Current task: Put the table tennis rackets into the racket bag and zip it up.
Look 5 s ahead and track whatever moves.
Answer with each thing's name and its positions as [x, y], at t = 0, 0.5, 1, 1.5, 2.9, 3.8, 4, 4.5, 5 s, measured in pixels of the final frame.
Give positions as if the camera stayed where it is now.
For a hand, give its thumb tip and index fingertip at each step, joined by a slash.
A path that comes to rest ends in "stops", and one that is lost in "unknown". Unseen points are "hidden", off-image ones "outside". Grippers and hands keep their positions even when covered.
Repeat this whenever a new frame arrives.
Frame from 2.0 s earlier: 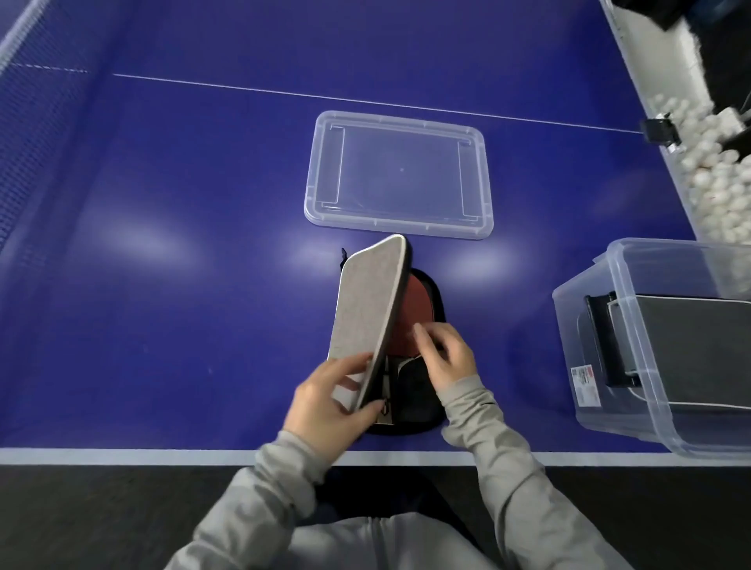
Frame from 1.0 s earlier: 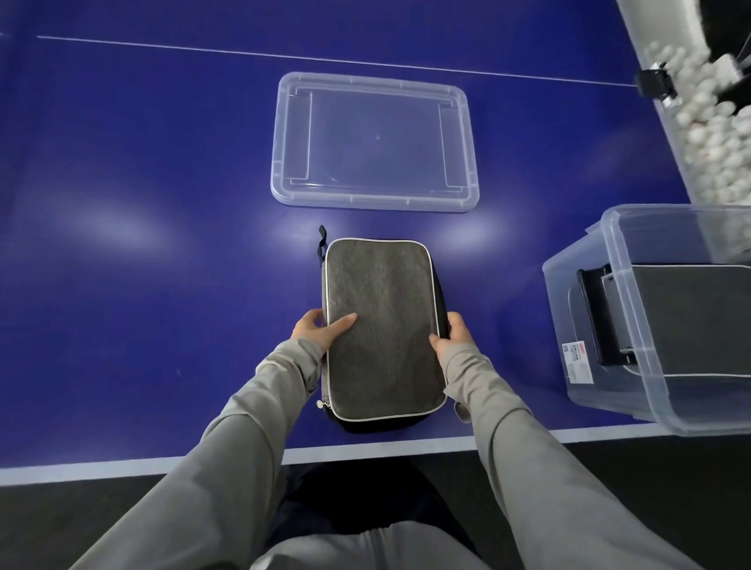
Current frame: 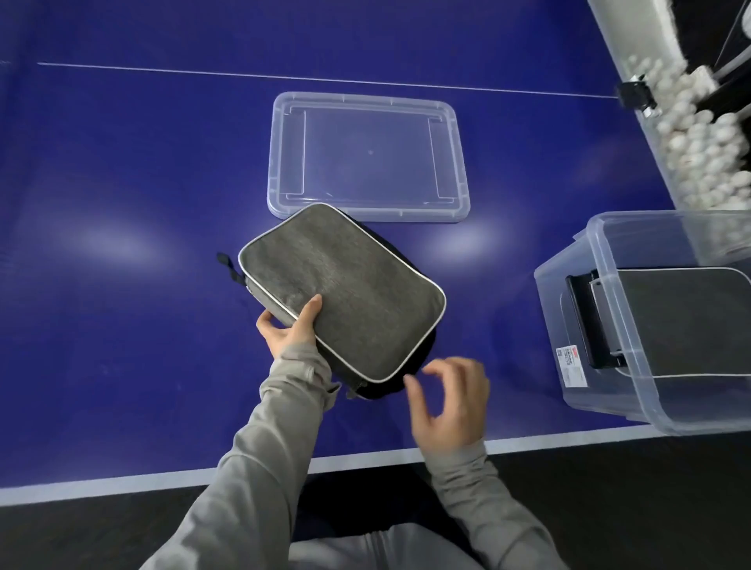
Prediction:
gray racket bag with white piping: [341, 294] [324, 281] [324, 286] [324, 287] [351, 317] [351, 350] [338, 345] [329, 356] [327, 319]
left hand: [316, 293]/[281, 304] [310, 284]/[276, 307] [305, 287]/[270, 304] [299, 287]/[269, 301] [317, 332]/[291, 271] [330, 361]/[321, 275] [329, 352]/[329, 277] [337, 344]/[350, 283] [298, 314]/[292, 263]
right hand: [410, 372]/[425, 369] [382, 361]/[385, 369] [429, 350]/[433, 359] [450, 308]/[453, 313] [428, 265]/[428, 260] [447, 229]/[443, 226] [424, 229]/[422, 227] [390, 240]/[385, 236] [412, 254]/[441, 217]

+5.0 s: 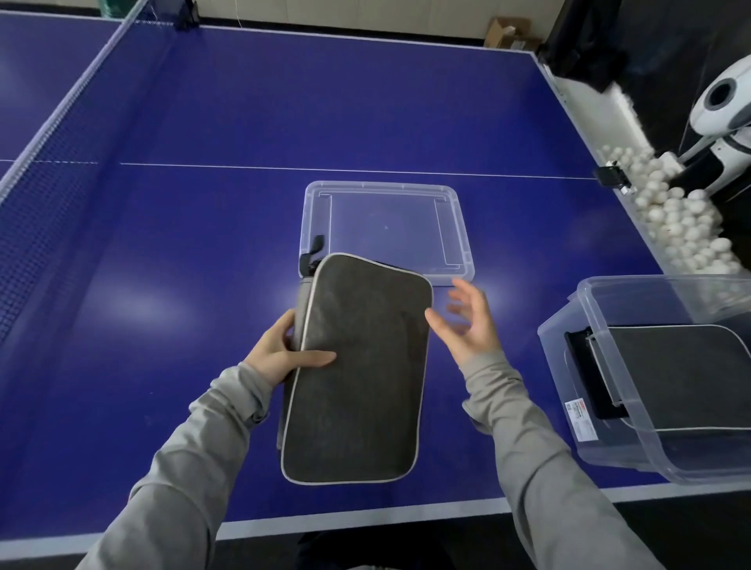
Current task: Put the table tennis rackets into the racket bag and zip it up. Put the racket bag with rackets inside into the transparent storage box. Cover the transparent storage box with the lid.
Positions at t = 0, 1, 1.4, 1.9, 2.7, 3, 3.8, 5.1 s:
gray racket bag with white piping: [357, 369] [577, 328] outside outside [710, 353] [680, 367] [671, 374] [676, 351]
left hand: [334, 364]/[327, 322] [553, 321]/[536, 298] outside/[727, 336] outside/[694, 292] [672, 388]/[640, 350] [645, 393]/[607, 356] [655, 402]/[597, 364] [372, 294]/[336, 269]
right hand: [427, 313]/[450, 283] outside/[714, 338] outside outside outside outside [736, 383]/[745, 356] [505, 258]/[514, 230]

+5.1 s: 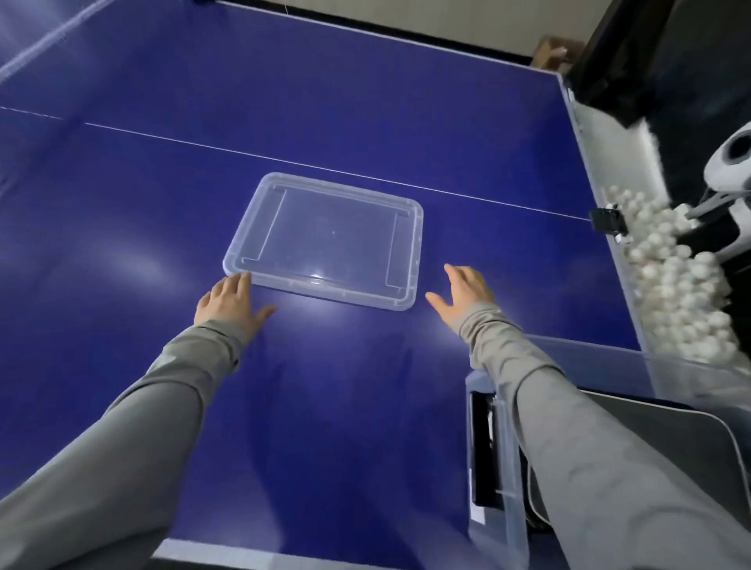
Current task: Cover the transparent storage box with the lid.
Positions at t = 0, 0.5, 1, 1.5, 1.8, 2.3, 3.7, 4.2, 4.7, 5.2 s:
transparent storage box lid: [329, 239] [329, 239] [331, 239] [340, 221] [355, 213] [433, 266] [665, 488] [645, 475] [637, 468] [644, 473]
left hand: [273, 304]/[242, 270] [256, 240]/[219, 212] [270, 250]/[237, 227] [273, 239]/[243, 214] [282, 229]/[242, 205] [345, 290]/[286, 255] [581, 528]/[506, 469] [555, 491]/[488, 454] [542, 475]/[482, 463] [545, 483]/[488, 462]
right hand: [430, 292]/[451, 262] [407, 274]/[434, 269] [395, 276]/[425, 262] [410, 259]/[438, 247] [436, 249]/[471, 233] [542, 310]/[579, 285] outside outside outside outside

